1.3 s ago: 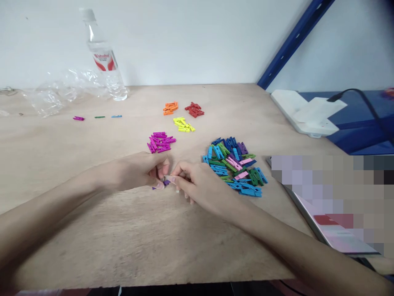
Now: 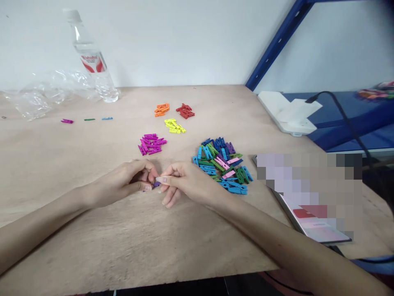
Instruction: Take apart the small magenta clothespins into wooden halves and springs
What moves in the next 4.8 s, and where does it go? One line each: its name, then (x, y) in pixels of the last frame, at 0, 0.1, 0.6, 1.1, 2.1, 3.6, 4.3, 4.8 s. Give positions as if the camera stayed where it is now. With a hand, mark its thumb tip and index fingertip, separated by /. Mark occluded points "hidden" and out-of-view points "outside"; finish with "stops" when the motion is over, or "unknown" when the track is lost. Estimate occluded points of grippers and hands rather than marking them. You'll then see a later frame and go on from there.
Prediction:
purple clothespin half with spring: (150, 187) (150, 187) (149, 188) (154, 190) (159, 192) (150, 181) (157, 194) (158, 181)
purple clothespin half: (157, 183) (157, 183) (156, 184) (159, 182) (168, 171) (171, 179) (175, 174) (175, 175)
left hand: (150, 182)/(154, 180) (151, 182)/(154, 180) (151, 182)/(146, 186) (151, 187)/(151, 187) (154, 184)/(165, 184) (156, 185)/(150, 185) (154, 191)/(165, 191) (152, 183)/(160, 183)
right hand: (159, 179)/(162, 184) (159, 178)/(162, 184) (162, 179)/(162, 183) (163, 179)/(164, 183) (164, 174)/(159, 178) (162, 167)/(170, 184) (167, 168)/(173, 177) (165, 168)/(170, 178)

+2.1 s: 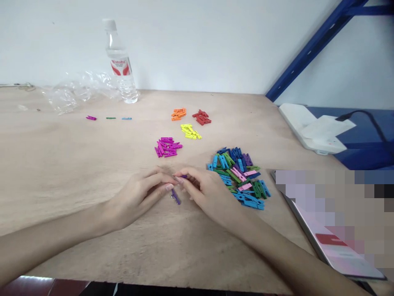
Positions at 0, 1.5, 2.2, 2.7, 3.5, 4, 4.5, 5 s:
purple clothespin half with spring: (175, 197) (167, 184) (172, 197) (174, 185) (175, 186) (170, 188) stops
purple clothespin half: (184, 177) (188, 185) (190, 180) (191, 182) (180, 184) (175, 186) stops
left hand: (171, 187)/(181, 189) (172, 188)/(166, 188) (169, 195)/(180, 196) (169, 186)/(175, 187) (172, 186)/(169, 188) (173, 187)/(169, 185) (169, 185)/(175, 182) (172, 186)/(178, 177)
right hand: (180, 179)/(174, 183) (180, 173)/(186, 190) (183, 173)/(188, 183) (182, 173)/(185, 184) (181, 179)/(182, 185) (180, 181)/(181, 186) (179, 180)/(179, 179) (182, 183)/(182, 179)

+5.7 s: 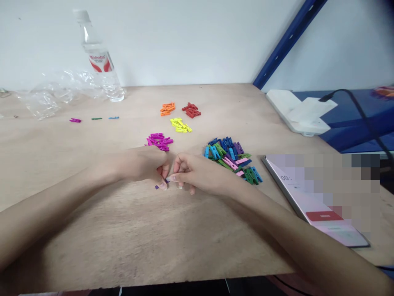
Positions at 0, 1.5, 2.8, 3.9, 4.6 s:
purple clothespin half with spring: (161, 184) (161, 185) (152, 173) stops
purple clothespin half: (167, 181) hidden (156, 171) (153, 173) (155, 170)
left hand: (165, 179)/(166, 177) (165, 180)/(161, 183) (147, 176)/(145, 188) (150, 174)/(143, 190) (150, 174)/(151, 186)
right hand: (175, 176)/(176, 174) (169, 178)/(173, 174) (163, 168)/(168, 184) (160, 168)/(168, 185) (159, 161)/(164, 180)

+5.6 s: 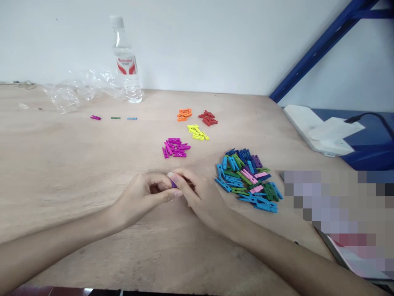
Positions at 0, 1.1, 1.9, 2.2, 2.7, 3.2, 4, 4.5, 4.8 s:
purple clothespin half with spring: (173, 184) (171, 182) (171, 178) (173, 176) (170, 180) (169, 181) (170, 183) (174, 183) (172, 193)
purple clothespin half: (174, 185) (173, 182) (172, 178) (174, 176) (171, 179) (170, 181) (171, 183) (175, 183) (174, 193)
left hand: (180, 189)/(171, 199) (168, 180)/(174, 184) (170, 179)/(176, 188) (172, 176)/(177, 187) (171, 185)/(170, 184) (168, 184)/(167, 189) (166, 180)/(171, 178) (176, 207)/(183, 165) (178, 220)/(188, 169)
right hand: (174, 176)/(170, 185) (179, 187)/(171, 179) (178, 179)/(171, 175) (179, 175)/(180, 172) (174, 183)/(172, 178) (175, 184)/(169, 182) (171, 186)/(170, 185) (173, 184)/(162, 191) (171, 195)/(159, 202)

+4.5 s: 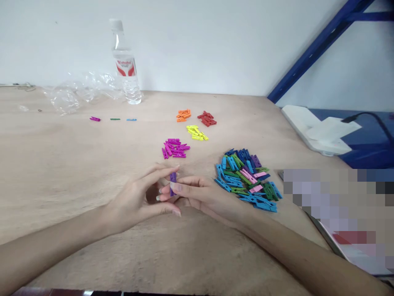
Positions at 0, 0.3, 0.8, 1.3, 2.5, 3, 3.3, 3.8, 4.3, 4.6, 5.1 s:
purple clothespin half with spring: (173, 183) (172, 193) (170, 191) (169, 188) (170, 185) (170, 186) (170, 183) (171, 184) (173, 187) (173, 187) (170, 191)
purple clothespin half: (174, 183) (173, 193) (172, 191) (171, 188) (172, 184) (171, 185) (171, 182) (172, 183) (175, 186) (175, 186) (172, 190)
left hand: (176, 207)/(182, 165) (178, 220)/(187, 169) (174, 209)/(185, 178) (169, 203)/(179, 178) (168, 187)/(177, 182) (167, 185)/(174, 182) (165, 188)/(175, 174) (174, 195)/(173, 177) (176, 199)/(180, 180) (177, 200)/(181, 177) (177, 202)/(170, 188)
right hand: (173, 184)/(161, 191) (171, 195)/(158, 202) (172, 193)/(163, 207) (169, 195)/(169, 210) (180, 187)/(174, 186) (174, 195)/(171, 191) (173, 184)/(167, 195) (166, 188)/(169, 195) (168, 187)/(164, 193) (167, 193)/(162, 191) (169, 200)/(162, 201)

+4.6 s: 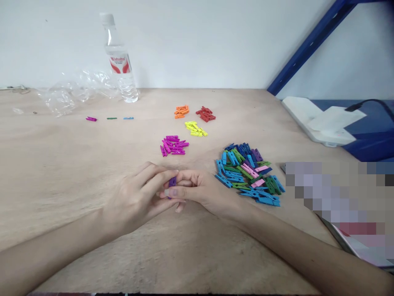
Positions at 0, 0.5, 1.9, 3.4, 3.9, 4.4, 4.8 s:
purple clothespin half with spring: (172, 185) (169, 189) (164, 190) hidden hidden hidden hidden
purple clothespin half: (174, 184) (171, 189) (165, 189) hidden hidden hidden hidden
pile of small magenta clothespins: (174, 146) (174, 146) (174, 146) (172, 148) (189, 190) (187, 190) (193, 193)
pile of mixed-color clothespins: (249, 173) (249, 173) (249, 173) (255, 165) (240, 151) (235, 149) (234, 150)
left hand: (176, 198)/(179, 175) (176, 200)/(169, 186) (173, 196)/(165, 186) (187, 152)/(190, 145) (202, 203)/(211, 178) (207, 206)/(202, 168) (204, 177)/(204, 154)
right hand: (165, 191)/(161, 190) (168, 199)/(160, 200) (162, 195)/(160, 199) (221, 173)/(209, 156) (227, 165)/(229, 135) (220, 161)/(227, 136) (226, 177)/(233, 142)

